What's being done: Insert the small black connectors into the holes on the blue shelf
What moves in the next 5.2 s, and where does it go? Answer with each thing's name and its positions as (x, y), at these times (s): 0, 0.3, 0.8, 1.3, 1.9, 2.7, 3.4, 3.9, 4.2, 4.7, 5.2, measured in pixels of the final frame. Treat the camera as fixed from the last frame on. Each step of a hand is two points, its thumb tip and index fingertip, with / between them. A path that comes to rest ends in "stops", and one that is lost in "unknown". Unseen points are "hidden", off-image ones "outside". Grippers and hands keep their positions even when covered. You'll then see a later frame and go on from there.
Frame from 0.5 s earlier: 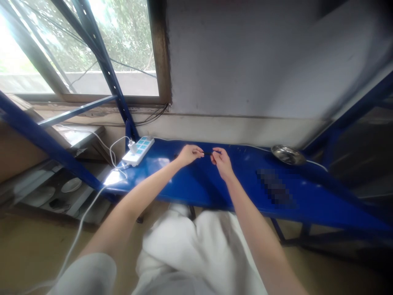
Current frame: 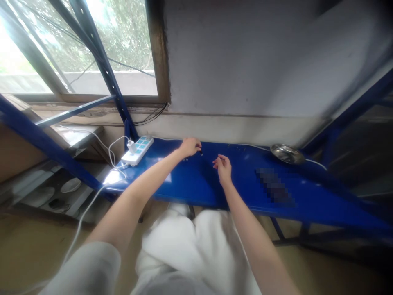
small black connector with clear tip: (200, 150) (196, 153) (192, 154) (192, 155) (192, 154) (192, 157) stops
left hand: (200, 149)/(201, 149) (195, 152)/(196, 152) (192, 154)/(193, 154) (191, 155)/(192, 155) (191, 155)/(192, 155) (188, 158)/(190, 159) (188, 165)/(189, 167) stops
right hand: (218, 158)/(218, 156) (218, 162)/(217, 160) (217, 164)/(217, 162) (216, 164)/(216, 163) (216, 164)/(216, 163) (216, 164)/(215, 163) (218, 165)/(216, 165) (218, 166)/(215, 165) (216, 166)/(213, 166) (193, 162)/(195, 160) (191, 159)/(192, 159)

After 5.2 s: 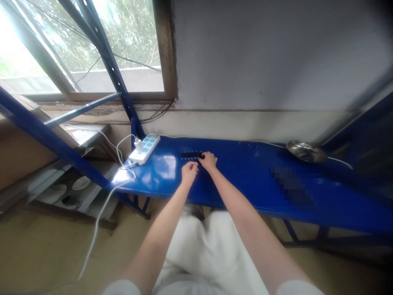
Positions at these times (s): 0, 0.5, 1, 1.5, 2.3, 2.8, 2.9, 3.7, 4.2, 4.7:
small black connector with clear tip: (201, 156) (200, 162) (206, 164) (210, 168) (208, 168) (212, 162) (208, 163) (206, 166) (214, 162) (223, 148)
left hand: (196, 164)/(198, 166) (201, 164)/(200, 159) (202, 166)/(203, 162) (206, 168)/(207, 166) (202, 165)/(203, 173) (204, 166)/(203, 169) (204, 167)/(203, 169) (203, 166)/(205, 165) (198, 163)/(202, 163) (201, 166)/(204, 168)
right hand: (199, 157)/(200, 157) (206, 162)/(204, 164) (213, 160)/(211, 164) (216, 162)/(214, 170) (213, 163)/(216, 173) (217, 162)/(215, 167) (212, 164)/(212, 168) (205, 169)/(204, 171) (211, 162)/(212, 166) (221, 148)/(223, 150)

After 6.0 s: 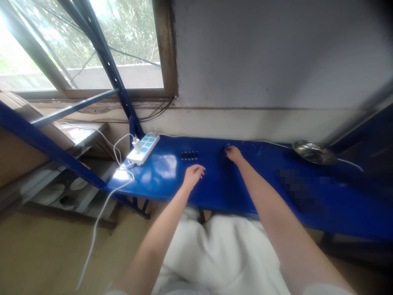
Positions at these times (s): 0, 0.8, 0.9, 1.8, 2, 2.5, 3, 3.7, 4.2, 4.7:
small black connector with clear tip: (197, 155) (197, 155) (197, 156) (212, 160) (210, 162) (209, 167) (208, 167) (210, 172) (208, 172) (207, 170)
left hand: (202, 169)/(205, 170) (198, 167)/(202, 169) (197, 166)/(201, 169) (204, 167)/(197, 154) (206, 170)/(204, 157) (205, 168)/(206, 164) (204, 168)/(205, 165) (205, 169)/(207, 169) (204, 167)/(205, 173) (202, 165)/(203, 172)
right hand: (227, 153)/(226, 150) (197, 160)/(197, 156) (196, 159)/(197, 157) (213, 163)/(211, 158) (214, 164)/(210, 158) (214, 165)/(209, 159) (218, 163)/(213, 169) (214, 164)/(216, 173) stops

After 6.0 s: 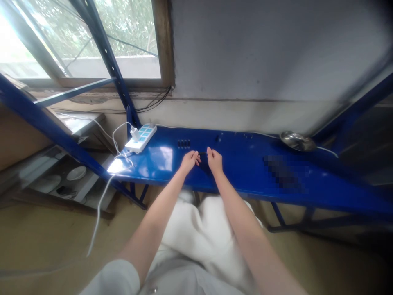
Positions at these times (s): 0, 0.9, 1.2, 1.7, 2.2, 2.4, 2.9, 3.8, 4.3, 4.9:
small black connector with clear tip: (203, 153) (199, 151) (199, 152) (199, 154) (215, 145) (219, 141) stops
left hand: (198, 152)/(199, 158) (196, 152)/(196, 154) (196, 152)/(198, 151) (196, 153)/(198, 151) (197, 154)/(198, 157) (197, 155)/(199, 157) (198, 155)/(200, 157) (198, 156)/(199, 158) (198, 155)/(199, 158) (188, 150)/(190, 153)
right hand: (209, 149)/(210, 159) (202, 153)/(200, 154) (199, 155)/(198, 156) (197, 158)/(196, 160) (213, 145)/(213, 147) (218, 144)/(218, 145) (217, 142)/(217, 143) (219, 143)/(221, 144) (220, 145)/(222, 145) (193, 150)/(193, 145)

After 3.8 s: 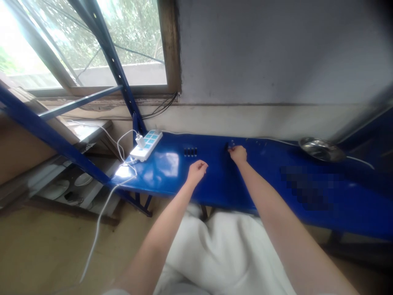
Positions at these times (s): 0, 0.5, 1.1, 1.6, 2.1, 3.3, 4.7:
small black connector with clear tip: (196, 152) (196, 152) (196, 152) (197, 153) (215, 153) (213, 160) (216, 162)
left hand: (206, 165)/(208, 168) (206, 165)/(207, 168) (195, 160)/(197, 162) (193, 159)/(195, 162) (199, 160)/(197, 154) (207, 160)/(209, 158) (209, 158)/(210, 171)
right hand: (229, 151)/(230, 151) (230, 152)/(232, 152) (200, 158)/(200, 153) (194, 155)/(196, 154) (212, 154)/(213, 154) (219, 161)/(215, 160) (222, 160)/(222, 169)

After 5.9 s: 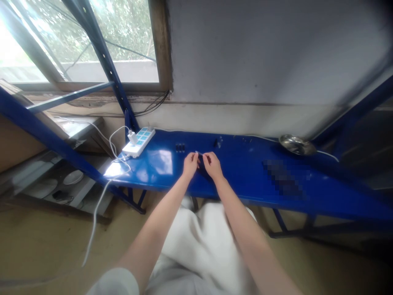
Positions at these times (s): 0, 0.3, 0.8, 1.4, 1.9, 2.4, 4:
small black connector with clear tip: (200, 155) (200, 155) (200, 159) (210, 153) (218, 147) stops
right hand: (205, 156)/(203, 158) (201, 159)/(199, 159) (199, 161)/(197, 162) (208, 154)/(208, 156) (217, 149)/(217, 151) (216, 148)/(216, 149) (217, 152)/(216, 151)

